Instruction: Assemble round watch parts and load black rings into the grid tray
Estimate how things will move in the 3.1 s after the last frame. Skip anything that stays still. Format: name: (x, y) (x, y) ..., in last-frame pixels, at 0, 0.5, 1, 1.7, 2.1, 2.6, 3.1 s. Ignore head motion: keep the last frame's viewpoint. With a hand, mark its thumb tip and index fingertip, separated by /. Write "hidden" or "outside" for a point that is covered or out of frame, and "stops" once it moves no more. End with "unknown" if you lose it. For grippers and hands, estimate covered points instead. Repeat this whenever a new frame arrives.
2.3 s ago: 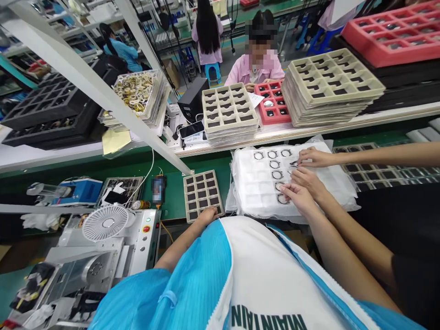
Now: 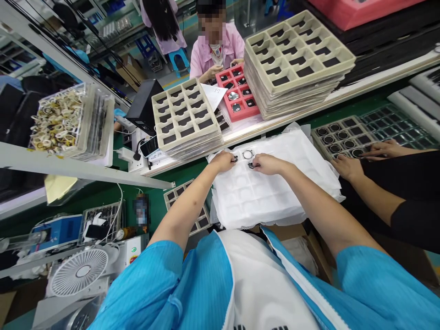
black watch ring: (234, 159) (201, 191) (173, 216) (170, 198) stops
black watch ring: (247, 154) (248, 155) (240, 156) (179, 195) stops
black watch ring: (252, 165) (248, 155) (240, 156) (199, 188) (182, 202) stops
black watch ring: (252, 165) (248, 155) (243, 155) hidden hidden (190, 209) (185, 208)
black watch ring: (234, 159) (200, 192) (172, 217) (172, 207) stops
left hand: (234, 164)/(233, 164) (203, 193)/(201, 196) (174, 217)/(176, 217) (178, 208)/(183, 207) (178, 211)/(182, 210) (184, 223)/(186, 219) (194, 220)/(195, 217)
right hand: (254, 169)/(254, 170) (249, 159)/(249, 158) (242, 159)/(246, 161) (183, 196)/(188, 197) (186, 205)/(190, 204) (190, 216)/(189, 214) (200, 246)/(198, 241)

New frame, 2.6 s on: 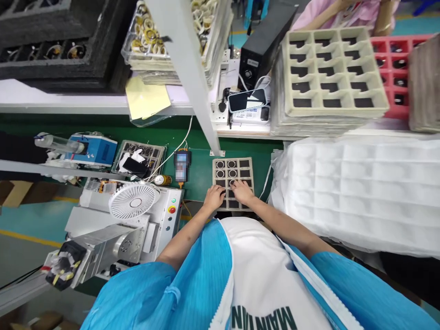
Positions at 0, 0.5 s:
left hand: (224, 194)/(225, 191) (240, 196)/(240, 194)
right hand: (233, 190)/(229, 187) (272, 230)/(264, 223)

